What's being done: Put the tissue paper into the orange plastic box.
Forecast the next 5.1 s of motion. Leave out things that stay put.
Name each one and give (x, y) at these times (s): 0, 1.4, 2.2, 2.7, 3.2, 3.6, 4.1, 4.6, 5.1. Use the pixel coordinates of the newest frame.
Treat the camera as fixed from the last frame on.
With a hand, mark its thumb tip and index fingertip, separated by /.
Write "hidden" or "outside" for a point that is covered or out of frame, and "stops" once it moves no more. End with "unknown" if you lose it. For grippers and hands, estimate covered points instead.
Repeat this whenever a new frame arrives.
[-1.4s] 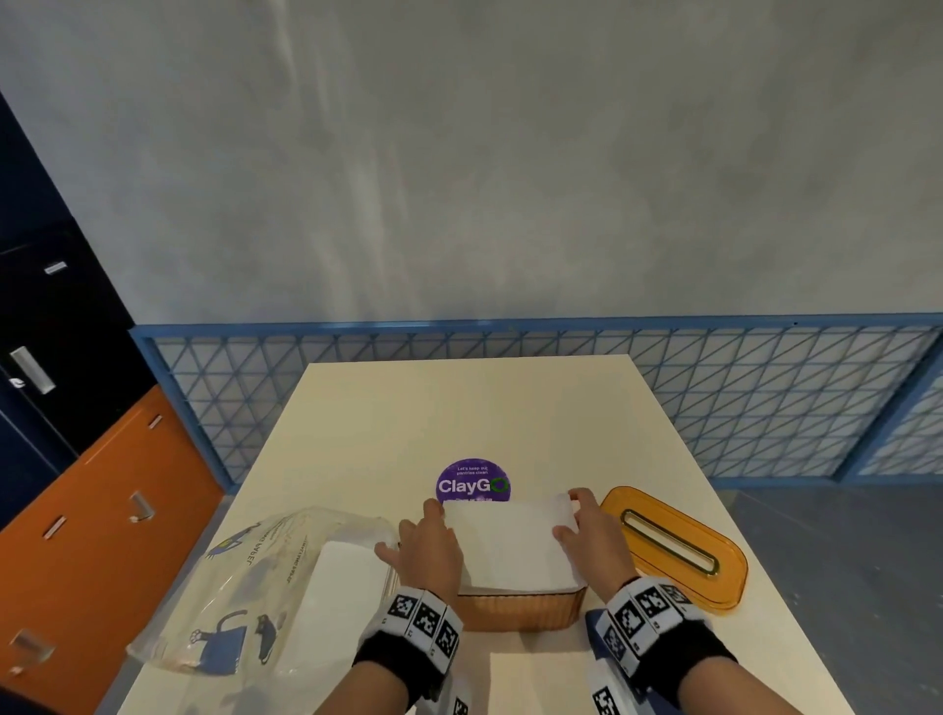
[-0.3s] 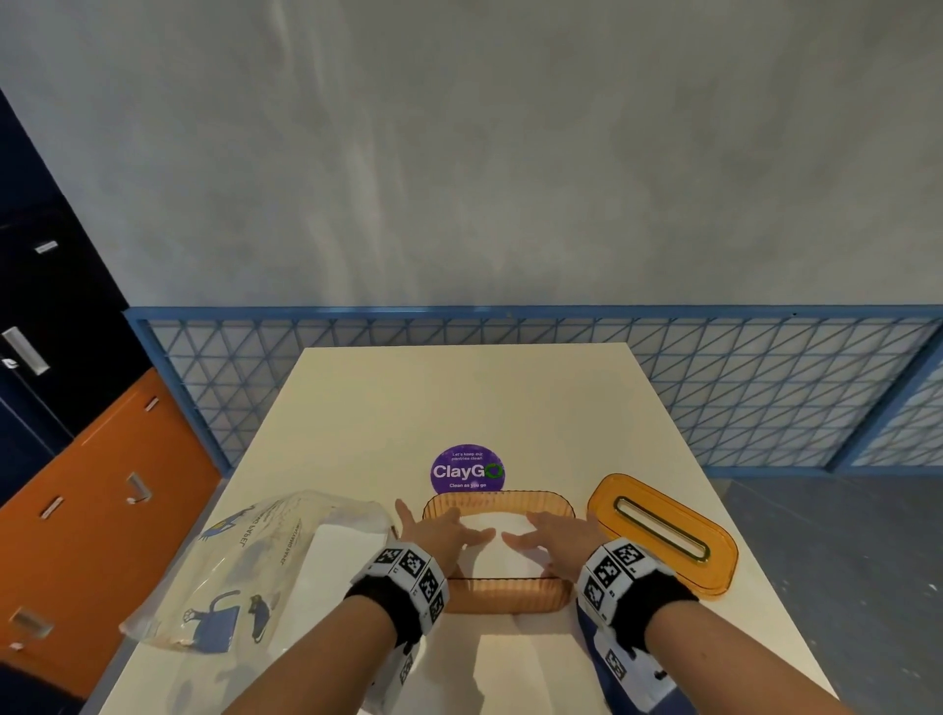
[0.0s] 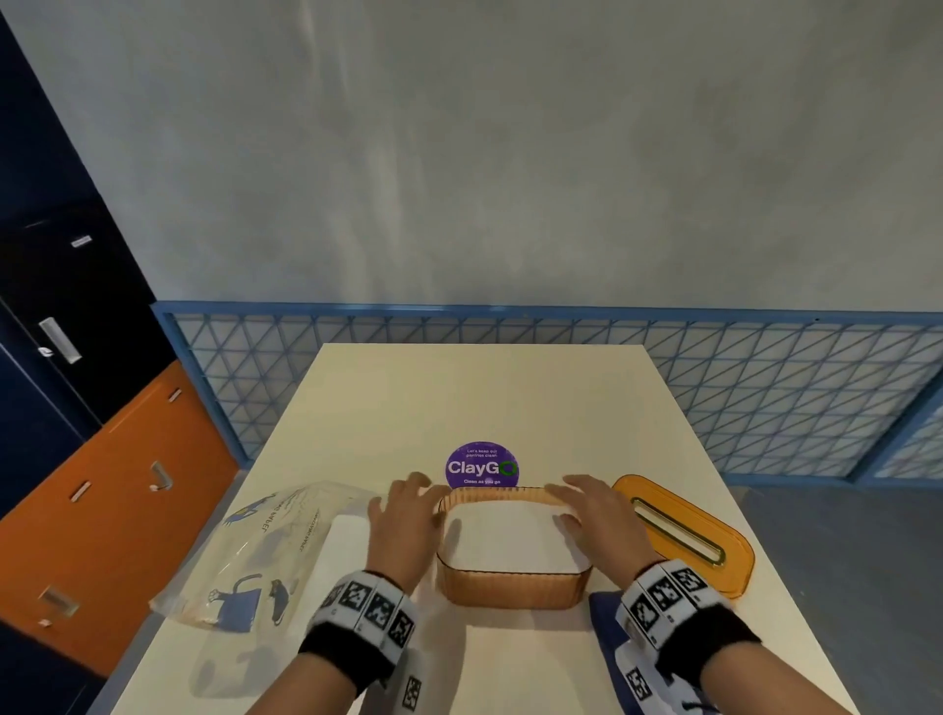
white tissue sheet: (340, 560) (354, 548) (341, 455) (502, 473) (511, 486) (512, 533) (507, 539) (505, 549) (505, 549)
white tissue sheet: hidden hidden (338, 573) (338, 573) (338, 573) (338, 573) (338, 573) (338, 573) (348, 547)
left hand: (441, 505)/(451, 479) (374, 559)/(364, 554) (322, 492)/(331, 483) (469, 496)/(441, 442) (453, 483)/(435, 460) (450, 523)/(445, 465) (479, 544)/(495, 521) (372, 535)/(365, 521) (381, 566)/(359, 559)
right hand: (558, 510)/(544, 478) (586, 518)/(581, 484) (552, 457)/(549, 457) (531, 445)/(525, 429) (560, 470)/(554, 464) (578, 521)/(570, 482) (543, 562)/(521, 516) (581, 511)/(585, 474) (581, 515)/(581, 487)

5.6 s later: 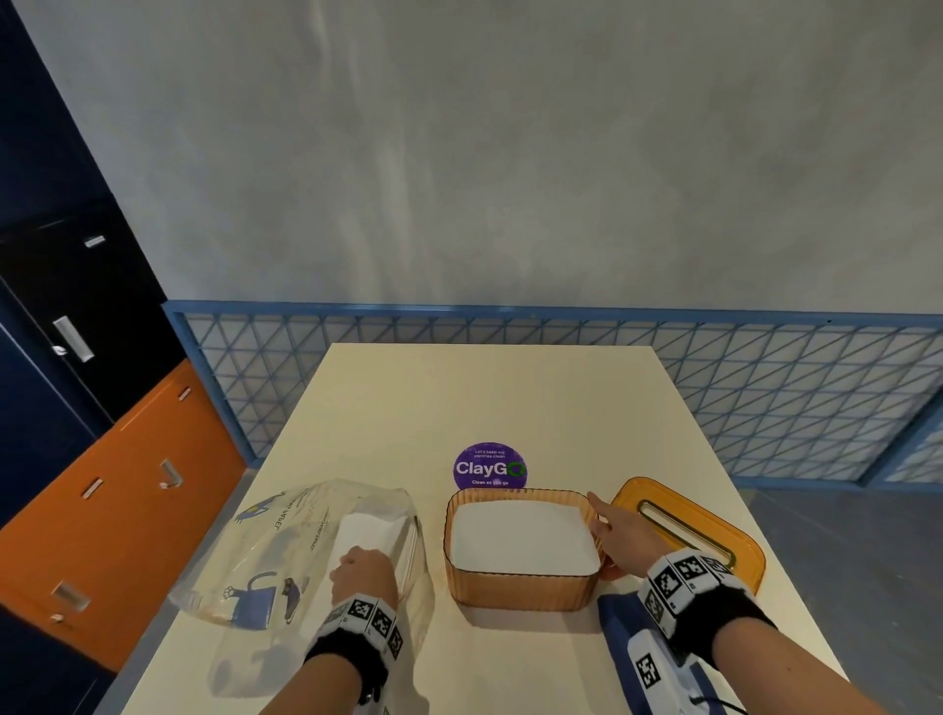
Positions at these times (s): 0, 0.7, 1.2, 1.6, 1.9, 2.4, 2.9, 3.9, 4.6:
white tissue sheet: (367, 543) (489, 472) (503, 474) (506, 463) (505, 490) (534, 517) (532, 535) (523, 545) (523, 545)
white tissue sheet: hidden (333, 573) (333, 573) (333, 573) (333, 573) (333, 573) (333, 573) (333, 573) (358, 549)
left hand: (375, 575)/(366, 558) (445, 513)/(468, 469) (459, 436)/(439, 418) (469, 438)/(469, 438) (469, 446)/(471, 436) (470, 494)/(462, 450) (491, 540)/(506, 491) (381, 550)/(365, 535) (384, 569)/(369, 551)
right hand: (590, 517)/(590, 489) (506, 416)/(475, 454) (547, 434)/(530, 419) (561, 446)/(587, 395) (558, 471)/(543, 440) (582, 500)/(581, 478) (571, 514)/(554, 465) (578, 515)/(576, 477) (593, 519)/(586, 485)

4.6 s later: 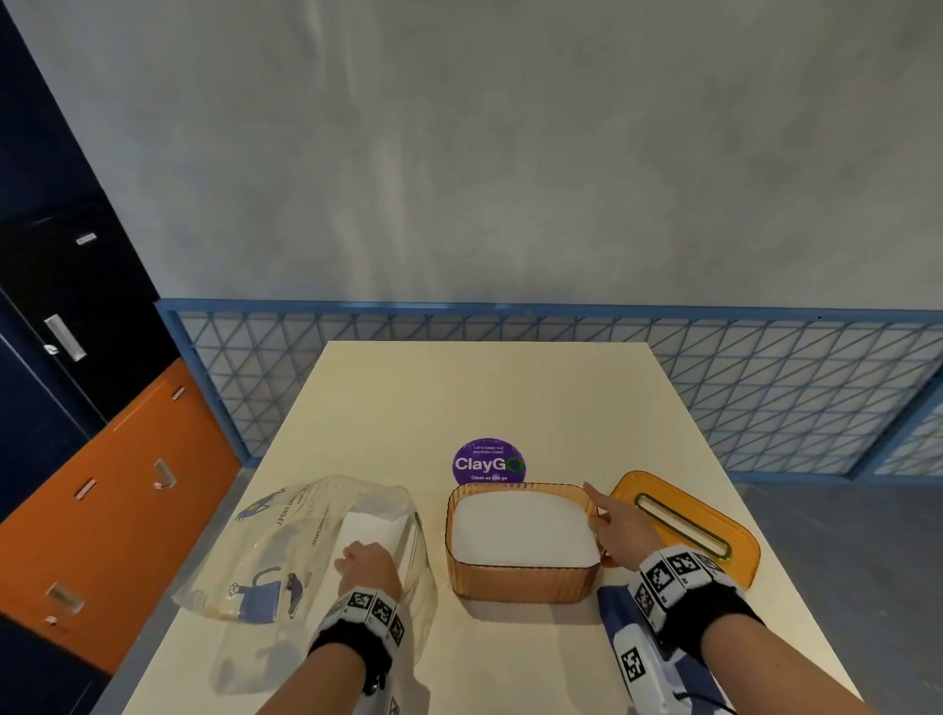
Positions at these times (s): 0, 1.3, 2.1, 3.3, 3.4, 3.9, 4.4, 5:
white tissue sheet: (370, 540) (535, 478) (545, 524) (521, 538) (516, 538) (508, 543) stops
white tissue sheet: hidden (358, 565) (358, 565) (358, 565) (358, 565) (358, 565) (353, 547) (350, 540)
left hand: (385, 565)/(369, 547) (455, 482)/(453, 466) (465, 517)/(457, 457) (464, 538)/(506, 508) (462, 529)/(485, 490) (411, 572)/(369, 563) (390, 571)/(374, 560) (376, 550)/(376, 549)
right hand: (592, 513)/(585, 479) (549, 444)/(536, 432) (584, 512)/(586, 500) (567, 552)/(535, 505) (564, 534)/(545, 505) (593, 520)/(593, 486) stops

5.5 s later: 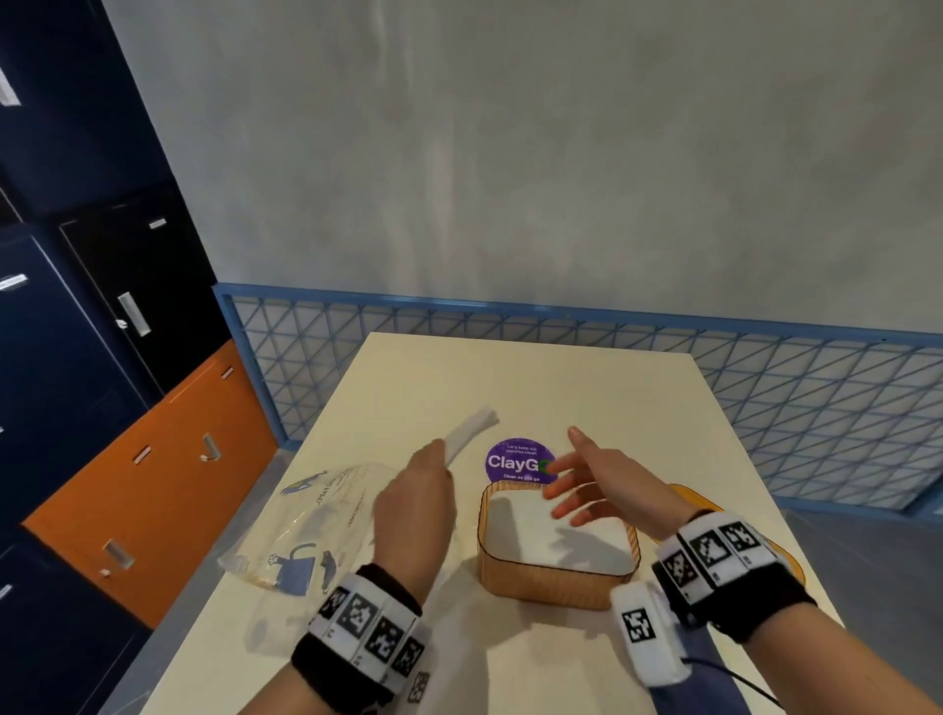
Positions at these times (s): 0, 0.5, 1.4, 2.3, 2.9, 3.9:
white tissue sheet: (466, 433) (585, 472) (569, 506) (571, 522) (585, 524) (590, 532)
left hand: (432, 464)/(437, 446) (493, 482)/(478, 463) (499, 495)/(496, 508) (520, 523)/(544, 506) (558, 566)/(560, 529) (553, 530)/(556, 529)
right hand: (567, 431)/(548, 472) (590, 442)/(578, 439) (610, 512)/(608, 506) (613, 540)/(599, 484) (572, 558)/(570, 517) (575, 550)/(565, 529)

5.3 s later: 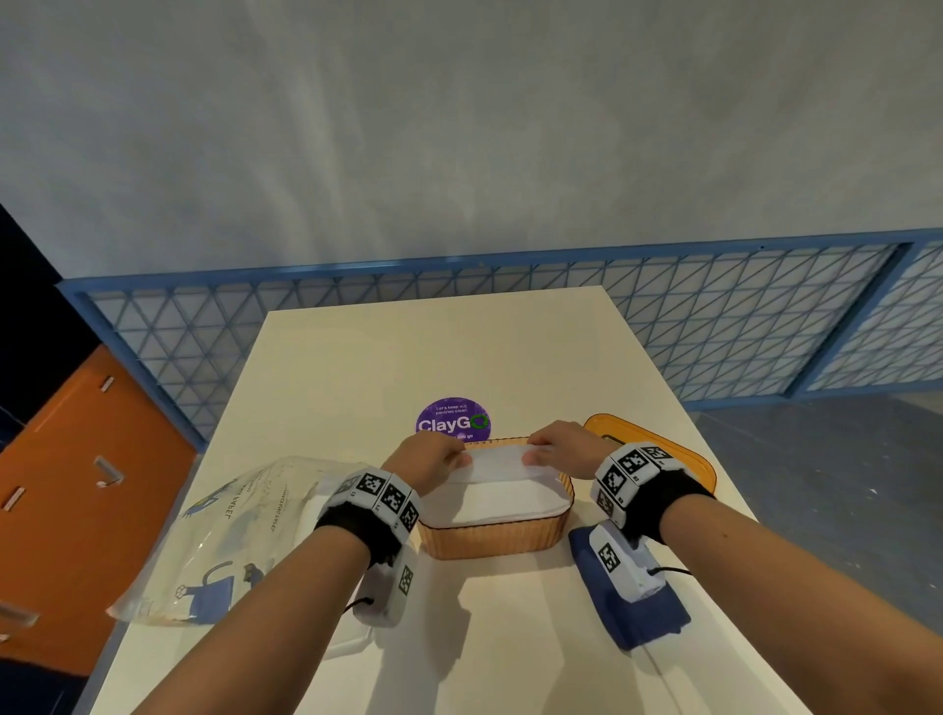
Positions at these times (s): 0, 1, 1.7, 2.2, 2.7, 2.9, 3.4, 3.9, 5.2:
left hand: (462, 449)/(458, 460) (464, 476)/(465, 472) (462, 485)/(457, 486) (467, 491)/(457, 491) (474, 484)/(471, 484) (477, 477)/(478, 478) (475, 473)/(471, 466) (473, 485)/(473, 473) (446, 495)/(471, 463)
right hand: (524, 454)/(543, 464) (520, 473)/(516, 465) (514, 475)/(512, 468) (515, 470)/(511, 471) (518, 485)/(515, 479) (516, 484)/(514, 479) (521, 491)/(516, 467) (527, 479)/(523, 463) (549, 504)/(539, 500)

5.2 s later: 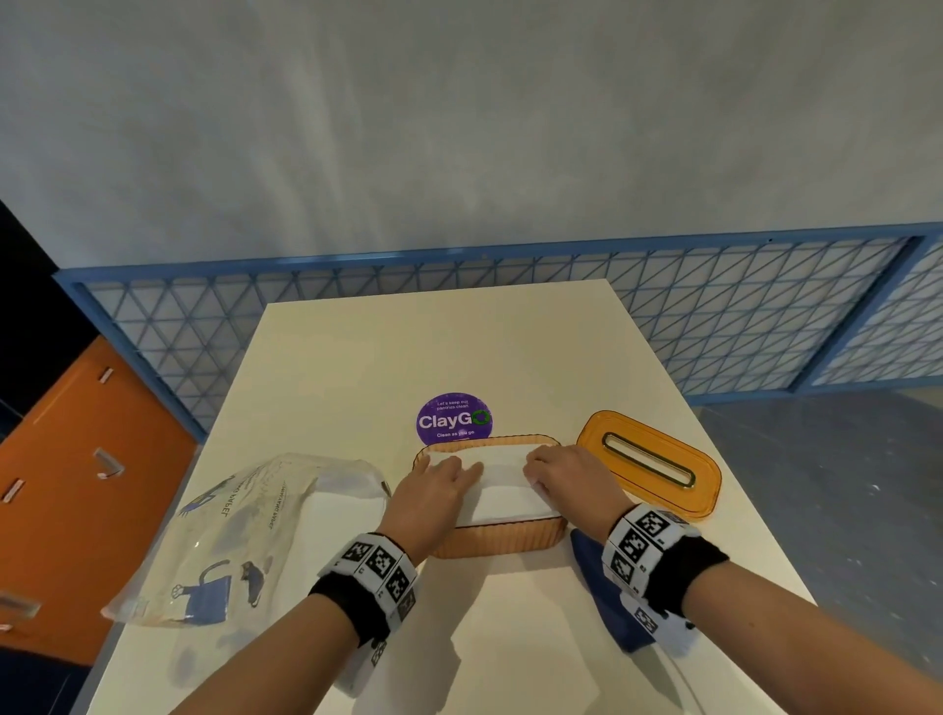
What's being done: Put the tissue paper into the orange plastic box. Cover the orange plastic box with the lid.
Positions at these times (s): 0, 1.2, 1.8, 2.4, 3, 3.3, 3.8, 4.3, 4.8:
white tissue sheet: (498, 484) (507, 485) (505, 483) (505, 483) (505, 483) (505, 483) (505, 483) (505, 483) (529, 471)
orange slotted plastic lid: (650, 463) (650, 463) (639, 459) (521, 451) (488, 475) (488, 486) (496, 483) stops
left hand: (446, 493)/(472, 461) (525, 499)/(515, 470) (525, 500)/(510, 518) (524, 504)/(507, 473) (415, 500)/(402, 471) (419, 500)/(414, 476) (472, 481)/(474, 470) (491, 469)/(491, 454) (509, 461)/(500, 447)
right hand: (551, 503)/(542, 499) (575, 479)/(544, 451) (644, 510)/(659, 434) (554, 505)/(542, 398) (521, 525)/(495, 418) (524, 534)/(489, 431) (513, 505)/(510, 420) (543, 479)/(537, 468) (542, 448)/(542, 444)

